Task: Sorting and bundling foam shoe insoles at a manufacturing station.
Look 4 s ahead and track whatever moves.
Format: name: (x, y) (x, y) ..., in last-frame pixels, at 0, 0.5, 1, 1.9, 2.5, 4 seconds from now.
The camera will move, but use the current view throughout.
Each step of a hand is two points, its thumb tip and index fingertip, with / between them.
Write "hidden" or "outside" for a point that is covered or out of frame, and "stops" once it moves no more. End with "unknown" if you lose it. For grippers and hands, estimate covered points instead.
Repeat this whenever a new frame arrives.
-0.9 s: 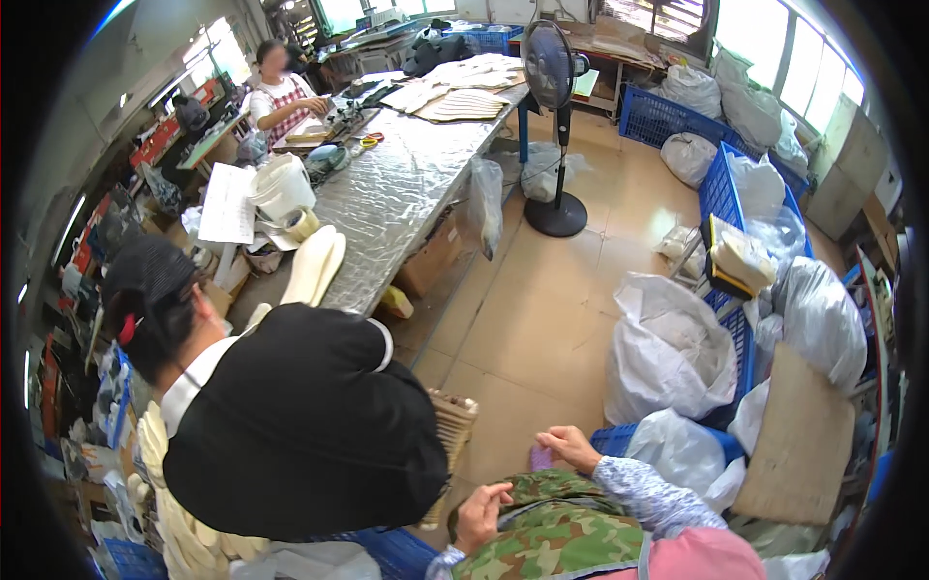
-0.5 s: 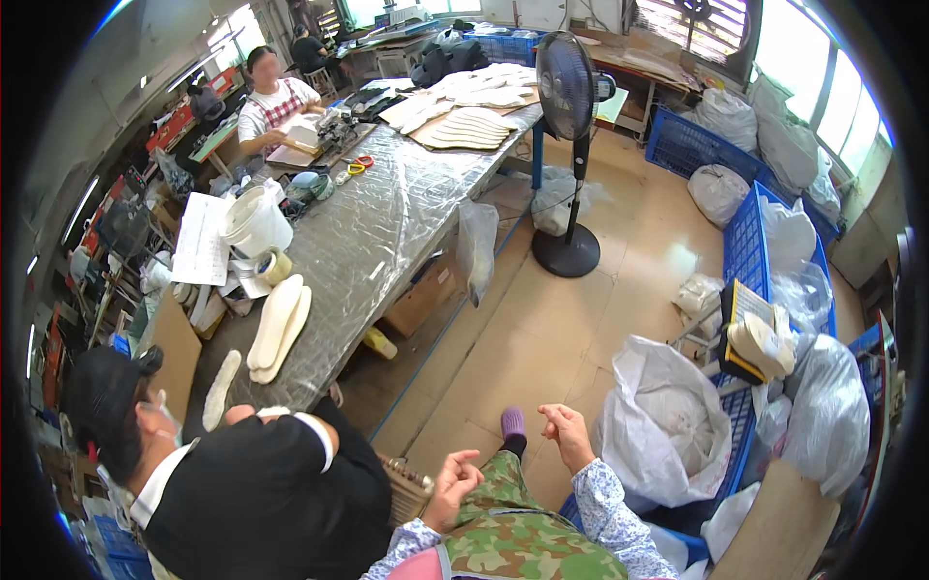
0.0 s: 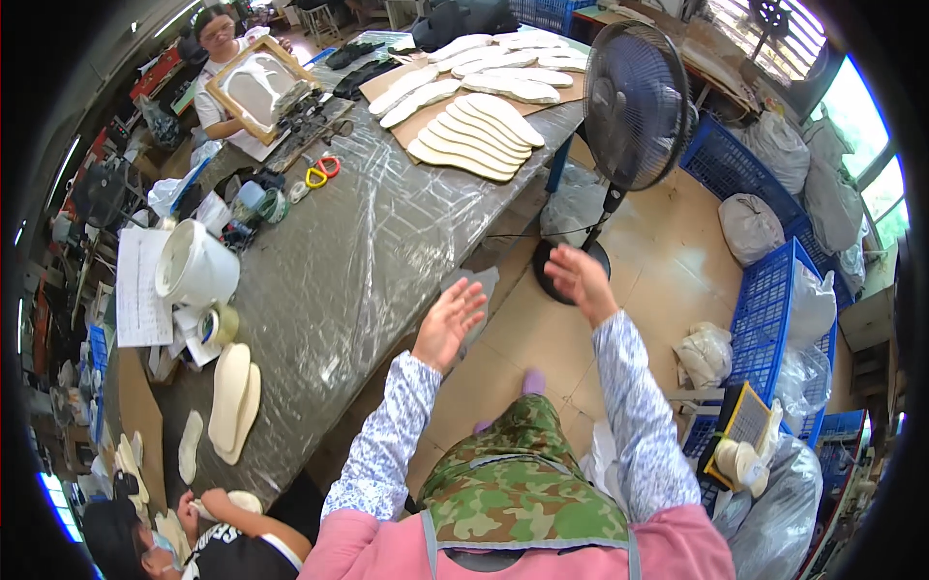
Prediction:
fanned stack of cream foam insoles: (476, 136) (475, 140) (412, 188) (312, 351) stops
left hand: (457, 301)/(462, 281) (475, 170)/(467, 167) (414, 237)/(399, 220) (316, 286)/(324, 275) (425, 306)/(417, 292) (277, 469)/(284, 439)
right hand: (564, 251)/(556, 248) (543, 132)/(544, 132) (494, 186)/(482, 186) (462, 159)/(457, 167) (475, 142)/(469, 149) (254, 453)/(252, 462)

